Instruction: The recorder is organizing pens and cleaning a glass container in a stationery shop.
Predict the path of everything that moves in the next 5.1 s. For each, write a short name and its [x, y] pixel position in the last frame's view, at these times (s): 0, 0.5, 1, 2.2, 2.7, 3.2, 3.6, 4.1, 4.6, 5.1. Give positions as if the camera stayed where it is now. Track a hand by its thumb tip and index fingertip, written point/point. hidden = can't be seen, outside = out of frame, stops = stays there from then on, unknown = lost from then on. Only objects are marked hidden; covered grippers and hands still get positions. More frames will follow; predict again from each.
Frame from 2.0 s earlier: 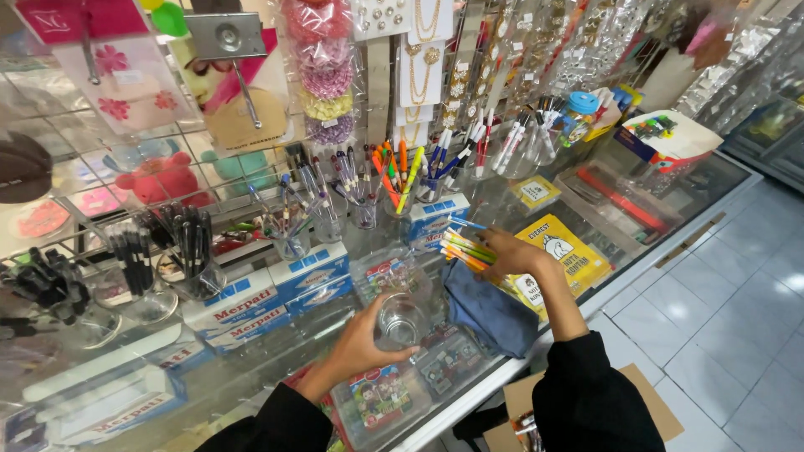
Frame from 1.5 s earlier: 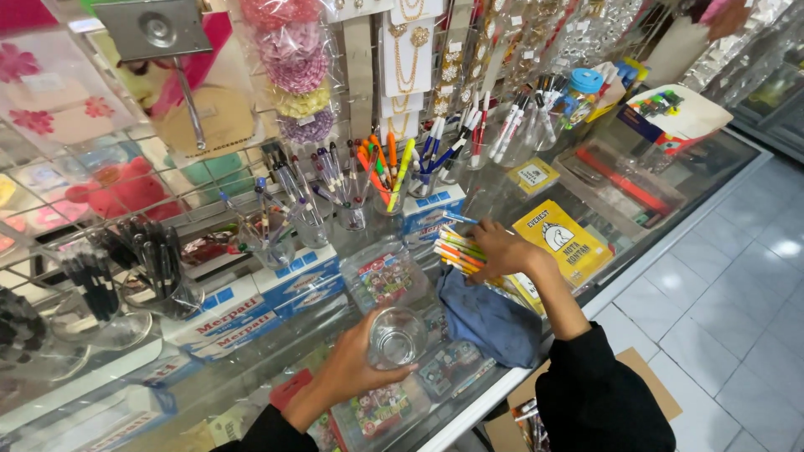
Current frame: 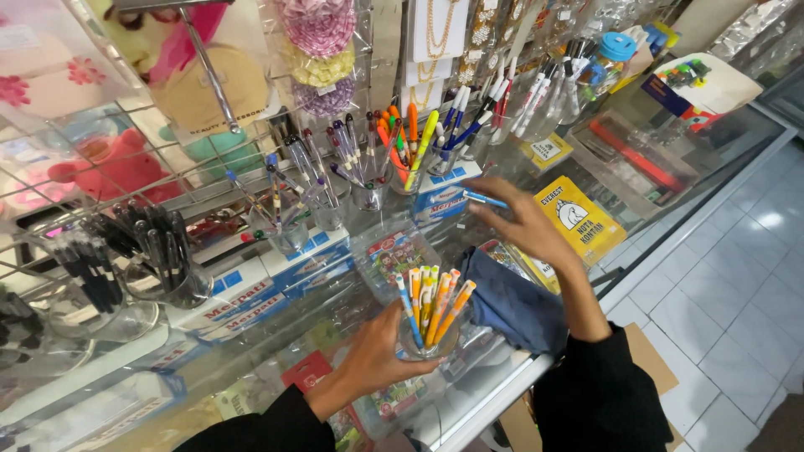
clear glass cup: [425, 336] [420, 339] [425, 341] [346, 296] hidden hidden hidden hidden hidden hidden
bunch of orange and yellow pens: [432, 305] [429, 308] [427, 309] [329, 270] hidden hidden hidden hidden hidden hidden
blue pen with white cap: [486, 200] [538, 223] [454, 311] [356, 267] hidden hidden hidden hidden hidden hidden
handful of orange pens with white caps: hidden hidden hidden hidden hidden hidden hidden hidden [580, 397] [582, 414]
pile of assorted pens: [547, 407] [547, 407] [547, 407] [547, 407] [547, 407] [547, 407] [618, 399] [670, 379] [658, 381] [661, 373]
left hand: [437, 365]/[416, 301] [436, 368]/[412, 302] [437, 372]/[414, 298] [367, 331]/[330, 283] unknown
right hand: [480, 217]/[467, 188] [516, 244]/[518, 228] [468, 311]/[465, 276] [430, 373]/[421, 344] [454, 415]/[447, 388] outside [583, 421]/[595, 421] [627, 429]/[619, 428] [604, 377]/[608, 374] [604, 398]/[596, 396]

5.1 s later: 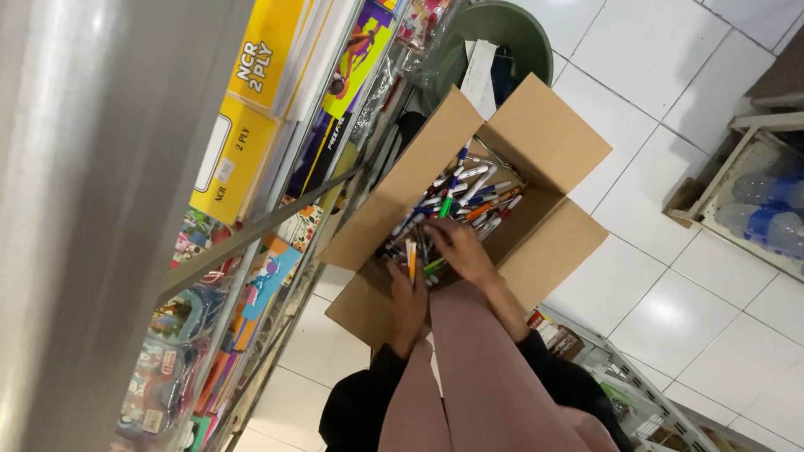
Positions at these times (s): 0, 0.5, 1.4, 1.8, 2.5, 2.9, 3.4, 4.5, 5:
handful of orange pens with white caps: [411, 260] [366, 276] [366, 269] [369, 260] [372, 253] [395, 238] [393, 257] stops
pile of assorted pens: [455, 211] [458, 208] [454, 198] [463, 196] [464, 191] [465, 190] [462, 186] [456, 185] [460, 173]
left hand: [420, 265]/[407, 258] [375, 278]/[384, 278] [374, 271]/[379, 264] [375, 262]/[383, 255] [380, 255]/[390, 251] [418, 272]/[405, 244] [398, 249]/[405, 256] [394, 246]/[398, 241] [395, 243]/[399, 241]
right hand: [426, 234]/[422, 228] [428, 241]/[418, 231] [406, 217]/[402, 201] [418, 223]/[415, 206] [441, 225]/[428, 216] [424, 273]/[412, 258] [454, 203]/[505, 182] [450, 202]/[465, 200] [434, 183]/[447, 171]

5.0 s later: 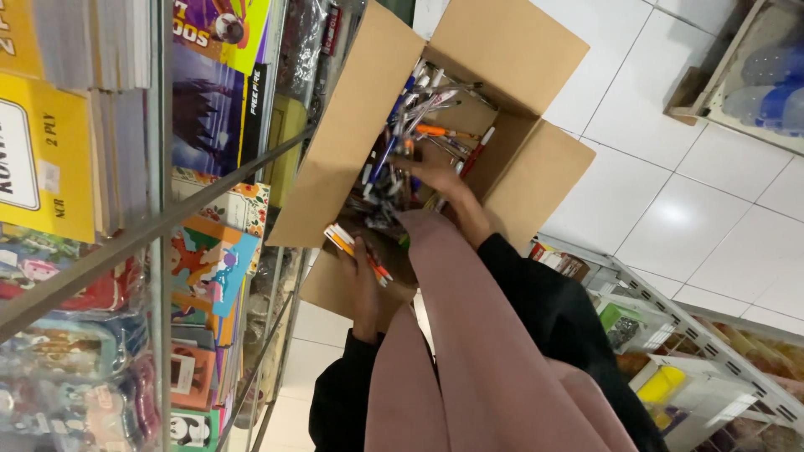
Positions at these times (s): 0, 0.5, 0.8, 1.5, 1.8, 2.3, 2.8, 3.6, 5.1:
handful of orange pens with white caps: [353, 251] [467, 279] [474, 338] [399, 254] [366, 240] [346, 258] [341, 260] stops
pile of assorted pens: [421, 141] [419, 152] [413, 154] [416, 154] [415, 151] [412, 147] [421, 139] [413, 143] [438, 133]
left hand: [358, 238]/[363, 234] [468, 287]/[473, 267] [474, 351]/[476, 343] [416, 262]/[421, 260] [385, 236]/[389, 238] [353, 243]/[365, 264] [345, 243]/[355, 269] [342, 241]/[353, 259] [338, 241]/[347, 263]
right hand: [393, 158]/[406, 140] [451, 124]/[453, 115] [455, 136]/[467, 120] [421, 197]/[436, 193] [416, 256]/[415, 250] [414, 208]/[414, 172] [407, 197]/[389, 167] [451, 114]/[458, 98] [388, 211]/[379, 198]

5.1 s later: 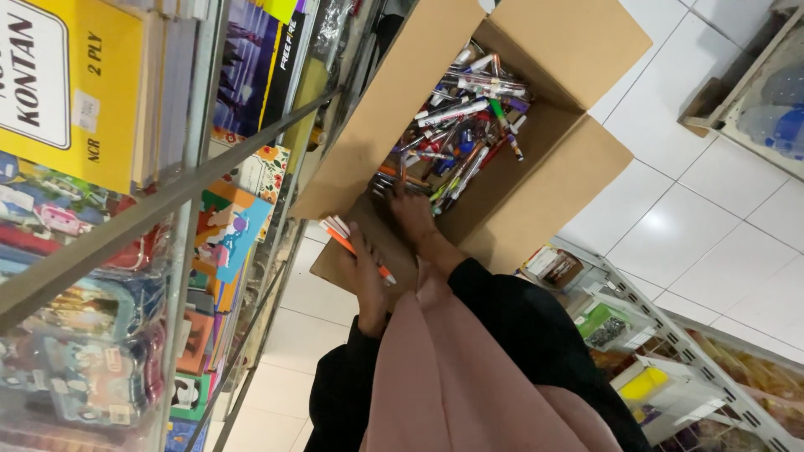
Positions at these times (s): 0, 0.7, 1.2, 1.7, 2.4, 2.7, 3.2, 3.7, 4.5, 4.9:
handful of orange pens with white caps: [352, 244] [357, 231] [387, 212] [390, 216] [384, 208] [385, 203] [388, 199] [377, 196] [376, 194] [366, 198]
pile of assorted pens: [457, 128] [457, 127] [468, 118] [446, 131] [462, 128] [449, 127] [438, 116] [448, 123] [446, 123] [425, 125]
left hand: [354, 227]/[362, 250] [363, 223]/[369, 237] [407, 213]/[408, 217] [405, 208]/[410, 218] [401, 202]/[403, 211] [401, 197]/[403, 206] [406, 197]/[408, 208] [394, 190]/[396, 194] [393, 191]/[395, 193] [382, 189]/[385, 196]
right hand: [399, 204]/[391, 191] [394, 203]/[392, 193] [423, 202]/[416, 180] [448, 137]/[457, 80] [404, 225]/[395, 200] [445, 149]/[463, 130] [413, 127]/[454, 73] [433, 178]/[428, 152] [418, 195]/[410, 186] [419, 136]/[470, 112]

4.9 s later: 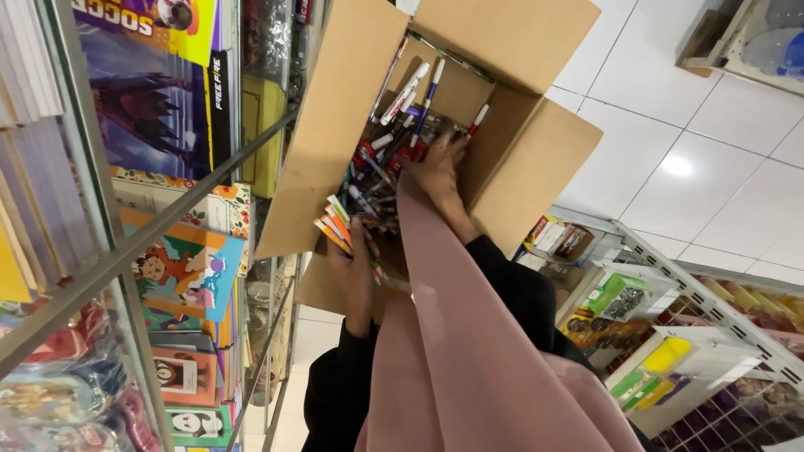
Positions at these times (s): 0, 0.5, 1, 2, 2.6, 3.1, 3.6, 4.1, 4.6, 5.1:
handful of orange pens with white caps: [339, 230] [336, 228] [344, 230] [327, 245] [465, 350] [463, 374] [469, 378] [471, 389] [384, 421] outside
pile of assorted pens: [400, 144] [408, 141] [412, 150] [391, 154] [407, 144] [405, 158] [393, 166] [390, 268] stops
left hand: [354, 219]/[360, 224] [350, 218]/[356, 223] [357, 221]/[362, 222] [342, 237]/[346, 244] [468, 368]/[466, 347] [460, 394]/[457, 379] [467, 395]/[465, 382] [468, 404]/[463, 393] outside/[406, 439] outside
right hand: [396, 156]/[446, 125] [370, 220]/[363, 184] [375, 242]/[361, 213] [419, 129]/[431, 108] [381, 224]/[367, 221] [438, 186]/[416, 186] [452, 164]/[425, 149] [447, 204]/[425, 181] [398, 374]/[365, 355] outside

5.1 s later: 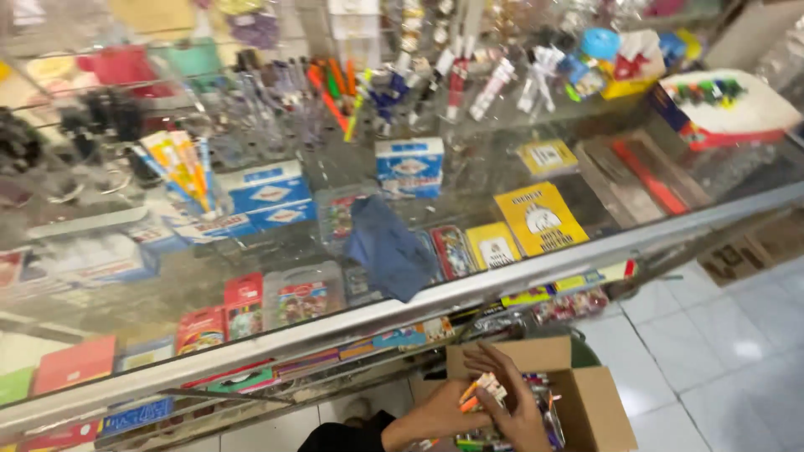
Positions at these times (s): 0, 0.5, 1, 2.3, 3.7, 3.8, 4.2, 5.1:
clear glass cup: [205, 213] [205, 213] [205, 213] [216, 159] [209, 142] [209, 140] [206, 131] [214, 115]
bunch of orange and yellow pens: [182, 172] [182, 172] [182, 172] [196, 127] [189, 104] [188, 102] [189, 93] [199, 74]
blue pen with white cap: [205, 167] [205, 167] hidden hidden [217, 105] [219, 112] [216, 99] [223, 76]
handful of orange pens with white caps: [481, 393] [393, 292] [223, 133] [222, 120] [198, 124] [195, 121] [200, 112] [207, 92]
clear cup of blue and red pens: [261, 136] [261, 136] [261, 136] [261, 136] [271, 130] [280, 140] [291, 171] [271, 203]
left hand: [488, 420]/[495, 382] [383, 329]/[393, 276] [234, 166]/[225, 136] [248, 154]/[202, 104] [244, 153]/[227, 133] [243, 153]/[226, 133] [241, 147]/[225, 126] [251, 137]/[234, 101]
right hand: [475, 390]/[475, 351] [385, 290]/[379, 291] [205, 143]/[215, 119] [256, 124]/[245, 95] [280, 140]/[279, 130] [286, 148]/[286, 138] [303, 183]/[300, 171] [291, 224]/[286, 201]

